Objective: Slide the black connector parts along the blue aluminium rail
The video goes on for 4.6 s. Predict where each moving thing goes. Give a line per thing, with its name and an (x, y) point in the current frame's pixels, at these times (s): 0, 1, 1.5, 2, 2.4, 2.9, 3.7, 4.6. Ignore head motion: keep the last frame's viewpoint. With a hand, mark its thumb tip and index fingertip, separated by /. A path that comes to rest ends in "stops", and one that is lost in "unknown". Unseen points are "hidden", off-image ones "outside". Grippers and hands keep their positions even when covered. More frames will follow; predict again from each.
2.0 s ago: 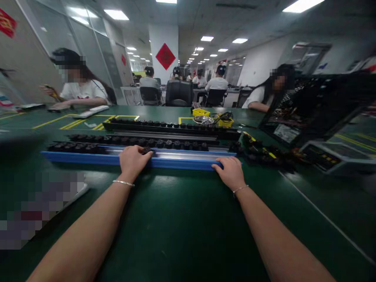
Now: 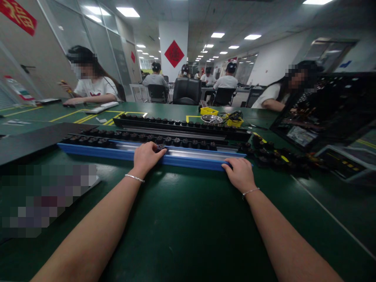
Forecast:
black connector part: (161, 147) (164, 148) (165, 149) (167, 149) (168, 149) (170, 149) (172, 150) (175, 150)
left hand: (165, 150)/(157, 151) (159, 148)/(159, 149) (160, 148)/(160, 150) (161, 149)/(161, 151) (163, 149)/(162, 152) (164, 150)/(164, 153) (166, 151)/(166, 153) (169, 153)/(170, 151)

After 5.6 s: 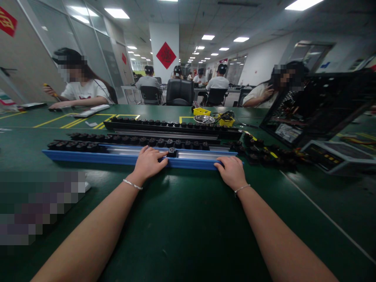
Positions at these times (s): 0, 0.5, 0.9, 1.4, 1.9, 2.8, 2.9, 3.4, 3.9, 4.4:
black connector part: (172, 152) (174, 152) (175, 152) (176, 152) (177, 152) (177, 152) (177, 152) (179, 153) stops
right hand: (216, 163)/(216, 162) (216, 163)/(216, 162) (216, 163)/(216, 162) (214, 163)/(214, 162) (199, 169)/(196, 159) (187, 166)/(181, 157) stops

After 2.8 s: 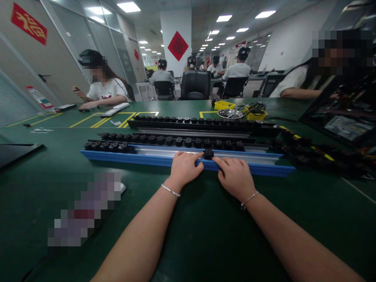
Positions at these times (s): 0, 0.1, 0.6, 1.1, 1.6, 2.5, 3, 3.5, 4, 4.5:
black connector part: (208, 154) (208, 153) (210, 154) (211, 154) (212, 154) (219, 155) (220, 154) (222, 154) (224, 154) (227, 155)
left hand: (201, 163)/(203, 154) (201, 163)/(203, 153) (202, 163)/(203, 156) (202, 163)/(204, 157) (202, 163)/(204, 158) (204, 162)/(203, 160) (204, 162)/(201, 163) stops
right hand: (221, 170)/(213, 159) (221, 170)/(213, 159) (222, 169)/(215, 159) (223, 169)/(216, 160) (223, 168)/(216, 160) (226, 168)/(221, 160) (225, 168)/(224, 157) (217, 170)/(214, 157) (220, 171)/(216, 156) (223, 171)/(219, 157)

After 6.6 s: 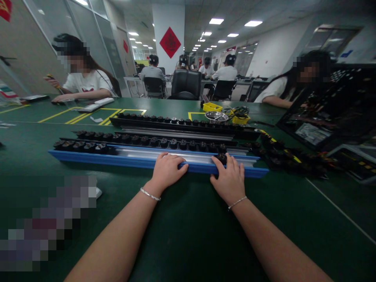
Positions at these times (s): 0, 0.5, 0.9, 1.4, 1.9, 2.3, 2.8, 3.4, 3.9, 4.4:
black connector part: (223, 158) (225, 159) (226, 158) (228, 159) (228, 159) (229, 159) (230, 159) (232, 159) stops
right hand: (214, 173)/(214, 158) (215, 172)/(217, 158) (217, 172)/(218, 159) (218, 172)/(219, 159) (217, 172)/(220, 158) (218, 172)/(221, 158) (219, 171)/(223, 158) (219, 171)/(225, 158) (226, 158)/(232, 154) (229, 158)/(232, 156)

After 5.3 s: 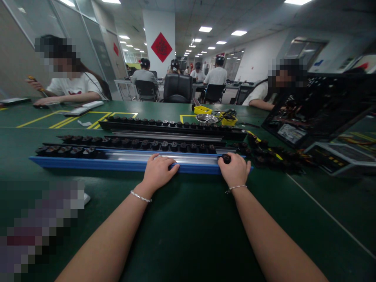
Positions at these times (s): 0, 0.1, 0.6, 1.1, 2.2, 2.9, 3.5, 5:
black connector part: (226, 159) (227, 159) (230, 159) (234, 159) (238, 158) (241, 159) (244, 158) (262, 161)
right hand: (223, 158)/(225, 157) (223, 159)/(225, 157) (226, 159)/(228, 157) (230, 159)/(232, 156) (234, 159)/(236, 156) (236, 159)/(239, 155) (238, 159)/(241, 154) (255, 160)/(258, 157)

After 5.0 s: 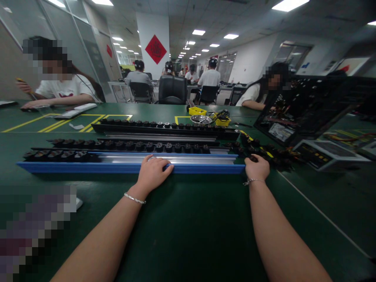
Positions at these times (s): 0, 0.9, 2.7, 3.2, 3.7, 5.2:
black connector part: (83, 156) (83, 156) (90, 155) (95, 154) (102, 155) (112, 157)
left hand: (173, 165)/(171, 166) (137, 154)/(128, 144) (99, 156)/(86, 157) (104, 157)/(91, 157) (110, 156)/(98, 159) (121, 155)/(111, 158)
right hand: (247, 158)/(250, 155) (254, 156)/(254, 152) (213, 160)/(210, 162) stops

